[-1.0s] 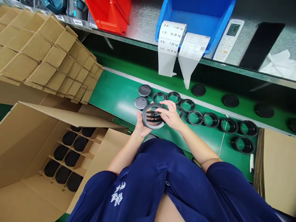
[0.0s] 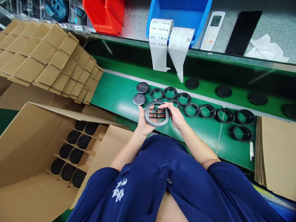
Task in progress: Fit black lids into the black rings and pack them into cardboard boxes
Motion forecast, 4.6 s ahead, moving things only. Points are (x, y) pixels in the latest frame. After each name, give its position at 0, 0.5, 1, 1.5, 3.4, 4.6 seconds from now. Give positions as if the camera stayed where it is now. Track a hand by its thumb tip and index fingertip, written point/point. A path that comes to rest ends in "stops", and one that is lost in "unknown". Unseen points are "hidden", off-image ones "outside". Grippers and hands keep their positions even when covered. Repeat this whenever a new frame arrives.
black round louvered lid: (157, 113) (155, 114) (156, 114) (156, 112) (147, 108) (147, 106)
black round louvered lid: (192, 83) (192, 83) (192, 83) (192, 83) (186, 79) (161, 110)
left hand: (140, 104)/(157, 101) (139, 103)/(153, 100) (141, 103)/(154, 100) (141, 102)/(152, 98) (144, 111)/(141, 113) (143, 102)/(162, 100)
right hand: (171, 102)/(159, 107) (163, 113)/(158, 104) (161, 97)/(155, 104) (162, 92)/(157, 98) (186, 76)/(188, 80) (169, 104)/(159, 106)

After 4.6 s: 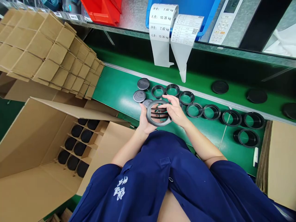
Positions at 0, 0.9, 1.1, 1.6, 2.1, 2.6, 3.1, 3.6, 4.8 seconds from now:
black round louvered lid: (148, 104) (148, 104) (148, 104) (148, 104) (148, 104) (148, 104) (153, 106) (142, 120) (97, 154)
black round louvered lid: (159, 113) (160, 111) (158, 109) (160, 109) (155, 90) (153, 88) (156, 88) (145, 108) (99, 143)
black plastic ring: hidden hidden hidden hidden hidden hidden (154, 108) (142, 122) hidden
black plastic ring: (158, 92) (158, 92) (158, 92) (158, 92) (156, 95) (156, 94) (158, 92) (149, 109) hidden
left hand: (141, 102)/(161, 101) (143, 100)/(161, 99) (144, 100)/(159, 99) (148, 99)/(161, 99) (143, 102)/(150, 103) (144, 106)/(145, 108) (159, 111)/(154, 101) (149, 126)/(137, 116) (98, 152)/(93, 150)
right hand: (168, 107)/(158, 107) (175, 106)/(162, 104) (163, 120)/(157, 109) (168, 95)/(166, 88) (153, 99)/(157, 85) (149, 91)/(153, 83) (151, 95)/(156, 79) (140, 116)/(143, 98) (101, 146)/(96, 142)

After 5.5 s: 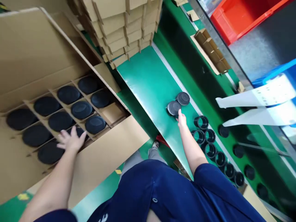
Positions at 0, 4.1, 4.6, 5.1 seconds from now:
black round louvered lid: (75, 136) (72, 144) (72, 144) hidden
black round louvered lid: (174, 108) (110, 119) (110, 119) hidden

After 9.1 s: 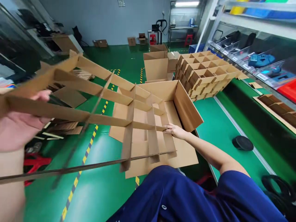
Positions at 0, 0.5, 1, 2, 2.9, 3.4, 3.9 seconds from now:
black round louvered lid: (244, 143) (244, 143) (244, 143) (244, 143) (231, 152) (222, 158) (156, 115)
cardboard divider grid: (111, 120) (144, 113) (154, 118) stops

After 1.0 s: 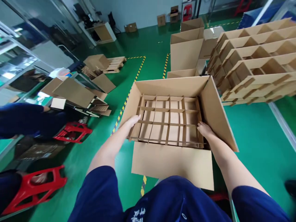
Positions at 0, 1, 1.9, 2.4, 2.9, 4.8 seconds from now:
black round louvered lid: outside outside (272, 202) (252, 208) (169, 123) hidden
right hand: (199, 129)/(196, 132) (190, 170)/(184, 165) unknown

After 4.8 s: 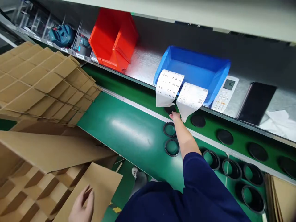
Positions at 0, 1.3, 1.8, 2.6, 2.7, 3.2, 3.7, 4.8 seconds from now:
black round louvered lid: (170, 109) (140, 169) (143, 171) (145, 166) (146, 166) (147, 166) (150, 163) (165, 151)
left hand: (92, 193)/(89, 189) (124, 171)/(134, 157) (128, 171)/(137, 156) (133, 168)/(142, 153) (134, 167)/(143, 153) (135, 164)/(145, 154) (140, 161)/(150, 153) (159, 156)/(160, 155)
right hand: (171, 107)/(170, 109) (143, 182)/(138, 164) (151, 174)/(144, 159) (154, 171)/(147, 162) (156, 172)/(148, 163) (158, 173)/(149, 164) (163, 169)/(152, 160) (163, 165)/(165, 144)

